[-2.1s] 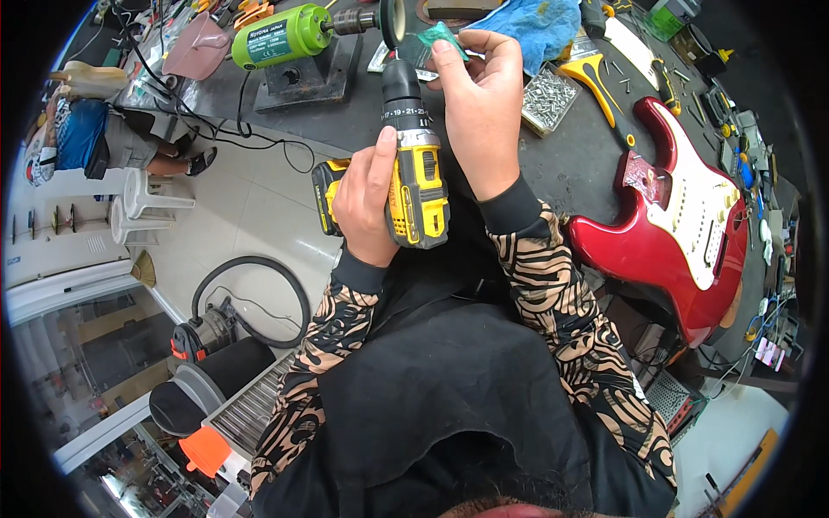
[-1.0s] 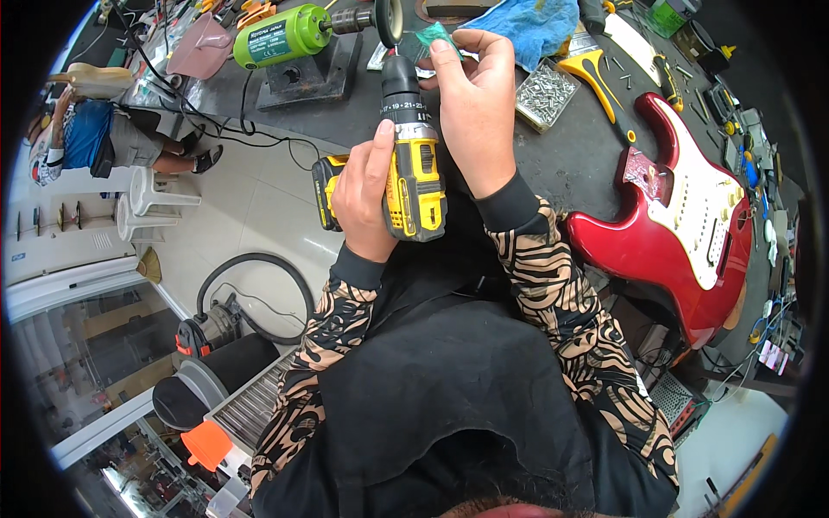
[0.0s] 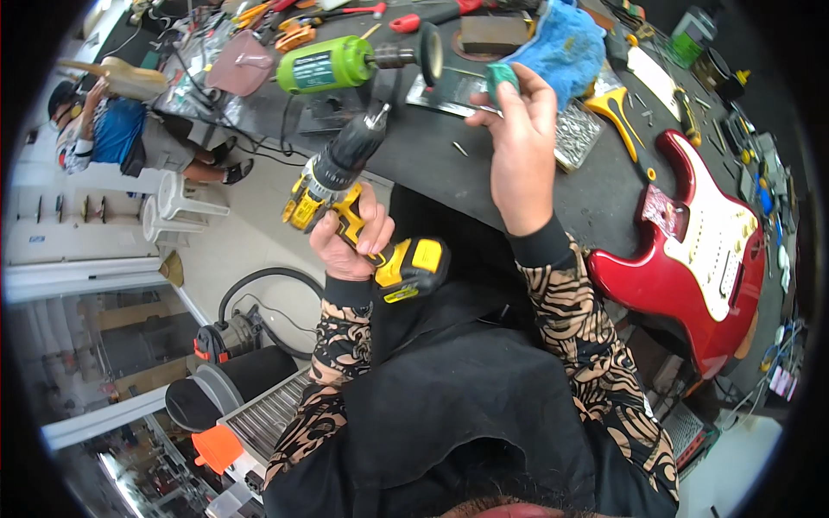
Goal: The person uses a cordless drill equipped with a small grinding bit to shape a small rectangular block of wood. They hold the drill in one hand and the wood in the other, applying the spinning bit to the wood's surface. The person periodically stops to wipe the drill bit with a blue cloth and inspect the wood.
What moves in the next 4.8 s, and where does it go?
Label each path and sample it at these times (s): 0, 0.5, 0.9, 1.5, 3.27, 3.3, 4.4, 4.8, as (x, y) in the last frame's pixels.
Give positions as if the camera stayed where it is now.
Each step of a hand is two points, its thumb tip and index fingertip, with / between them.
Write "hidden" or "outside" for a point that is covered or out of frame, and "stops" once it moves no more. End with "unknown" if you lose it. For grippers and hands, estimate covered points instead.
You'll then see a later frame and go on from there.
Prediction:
yellow and black cordless drill: (345, 201) (349, 221) (357, 204) (457, 208) stops
small green block: (501, 80) (507, 84) (509, 131) (509, 180) stops
left hand: (325, 218)/(361, 186) (322, 236)/(358, 166) (396, 242)/(381, 172) (449, 209)/(435, 150) (457, 210)/(436, 148) (457, 209)/(436, 147) (457, 210)/(436, 147) (457, 207)/(429, 147)
right hand: (509, 82)/(509, 68) (502, 86)/(508, 69) (475, 129)/(489, 113) (484, 174)/(492, 156) stops

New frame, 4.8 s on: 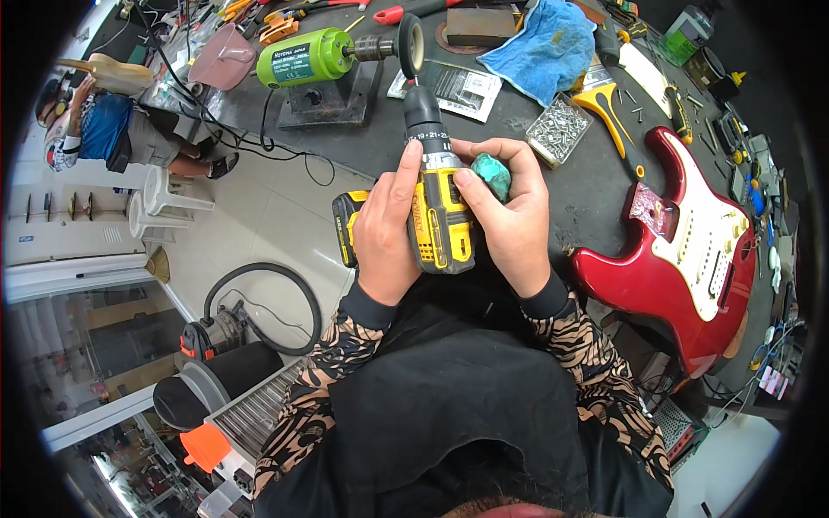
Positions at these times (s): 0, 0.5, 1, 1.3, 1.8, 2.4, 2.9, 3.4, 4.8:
yellow and black cordless drill: (434, 203) (429, 203) (420, 201) stops
small green block: (491, 175) (488, 178) (482, 182) (477, 186) (499, 131) (438, 74) (439, 71) (472, 70) (457, 68)
left hand: (436, 204)/(405, 141) (431, 200)/(401, 139) (423, 196)/(389, 139) (418, 194)/(386, 138) (418, 196)/(386, 139) (423, 197)/(390, 140) (434, 202)/(388, 138) (422, 195)/(385, 139) (427, 196)/(384, 138)
right hand: (460, 171)/(473, 149) (455, 176)/(471, 152) (450, 183)/(465, 157) (445, 189)/(460, 160) (478, 137)/(494, 114) (428, 86)/(445, 63) (426, 78)/(443, 56) (458, 77)/(476, 53) (444, 75)/(477, 54)

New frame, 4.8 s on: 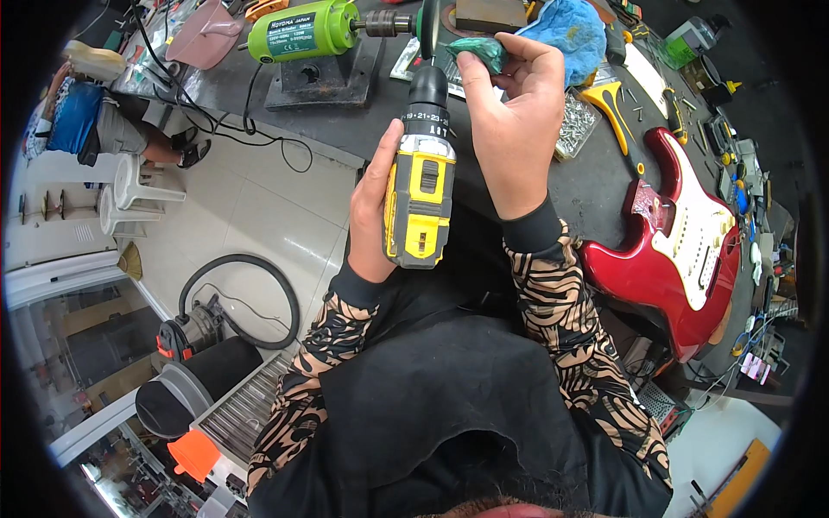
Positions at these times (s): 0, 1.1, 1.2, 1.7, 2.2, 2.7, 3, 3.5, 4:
yellow and black cordless drill: (421, 185) (439, 189) (440, 189) (444, 188) stops
small green block: (478, 53) (474, 49) (472, 48) (458, 44) (475, 42) stops
left hand: (430, 185)/(389, 121) (440, 190)/(410, 130) (440, 191)/(413, 130) (441, 190)/(414, 129) (442, 190)/(417, 127) (436, 189)/(428, 127) stops
right hand: (464, 59)/(500, 41) (460, 54)/(495, 37) (458, 53)/(495, 35) (442, 54)/(474, 31) (461, 47)/(497, 30) stops

